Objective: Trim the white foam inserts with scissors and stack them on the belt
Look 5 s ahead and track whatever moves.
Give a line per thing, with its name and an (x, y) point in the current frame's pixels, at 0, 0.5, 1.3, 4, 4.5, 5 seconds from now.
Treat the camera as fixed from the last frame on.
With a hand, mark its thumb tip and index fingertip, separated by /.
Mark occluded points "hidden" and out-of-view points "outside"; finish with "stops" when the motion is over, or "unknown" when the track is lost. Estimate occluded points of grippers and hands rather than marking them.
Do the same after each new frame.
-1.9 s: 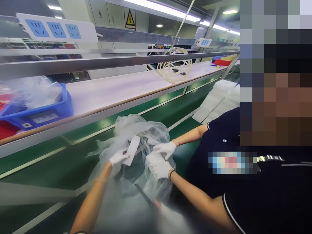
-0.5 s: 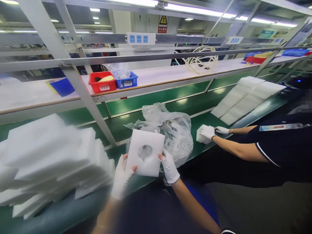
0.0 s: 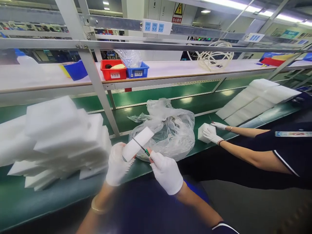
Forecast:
green-handled cutting tool: (142, 148) (138, 149) (138, 164) (113, 170) stops
square white foam insert: (138, 144) (140, 151) (133, 157) hidden outside outside
left hand: (133, 153)/(126, 146) (133, 159)/(129, 151) (129, 165)/(122, 157) unknown
right hand: (153, 160)/(147, 149) (150, 165)/(143, 154) (146, 180)/(140, 167) (119, 176)/(123, 169) (110, 138)/(116, 130) (47, 109)/(56, 105)

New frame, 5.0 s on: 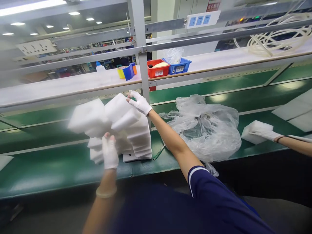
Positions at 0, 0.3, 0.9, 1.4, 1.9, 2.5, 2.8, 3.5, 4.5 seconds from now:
square white foam insert: (122, 110) (117, 109) (119, 107) (120, 107) (131, 104) stops
right hand: (127, 100)/(128, 98) (132, 114)/(132, 109) (146, 113)/(148, 104) (122, 114)/(119, 98) (131, 115)/(126, 106) (171, 149)/(166, 142) (183, 173)/(179, 168) (181, 177)/(177, 173) (178, 179)/(174, 175)

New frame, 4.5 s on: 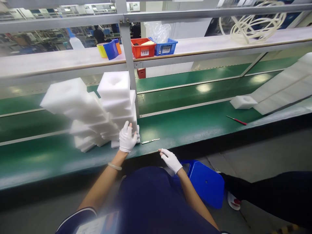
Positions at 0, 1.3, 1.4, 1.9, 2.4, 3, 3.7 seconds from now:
square white foam insert: (65, 96) (60, 97) (59, 98) (54, 98) (40, 137) (30, 164) (19, 163)
square white foam insert: (115, 84) (116, 84) (115, 84) (85, 58) outside (46, 154) (46, 154)
left hand: (135, 133)/(131, 124) (77, 109)/(53, 91) (62, 107)/(37, 88) (51, 111)/(52, 95) unknown
right hand: (161, 154)/(158, 151) (108, 96)/(103, 80) (110, 95)/(104, 81) (70, 77)/(52, 49) outside (34, 152)/(29, 143) (55, 111)/(61, 99)

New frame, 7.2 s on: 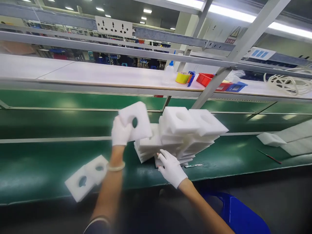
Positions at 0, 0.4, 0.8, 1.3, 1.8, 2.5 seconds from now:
square white foam insert: (99, 169) (99, 169) (96, 163) (153, 117) (146, 122) (148, 121)
square white foam insert: (136, 121) (150, 129) (150, 129) hidden hidden hidden
left hand: (128, 123)/(122, 117) (130, 138)/(121, 131) (102, 173)/(102, 168) (149, 135)/(154, 127) (150, 138)/(156, 127) (87, 187)/(88, 183)
right hand: (160, 165)/(157, 155) (174, 170)/(172, 161) (166, 179)/(164, 173) (180, 186)/(176, 175) (160, 164)/(158, 152) (166, 189)/(163, 183)

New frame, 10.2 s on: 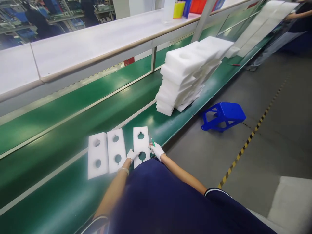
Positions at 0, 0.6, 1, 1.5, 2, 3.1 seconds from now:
green-handled cutting tool: (153, 142) (159, 133) (151, 133) (149, 133) (149, 134) (160, 125)
long two-hole white foam insert: (141, 146) (141, 140) (137, 143) (138, 143) (136, 142) (143, 147)
left hand: (138, 153)/(136, 151) (139, 150)/(132, 140) (145, 139)/(141, 135) (145, 140)/(141, 135) (144, 137)/(141, 135) unknown
right hand: (150, 146)/(149, 145) (160, 138)/(158, 135) (157, 139)/(154, 136) (154, 138)/(151, 136) (155, 140)/(152, 135) (157, 131)/(156, 122)

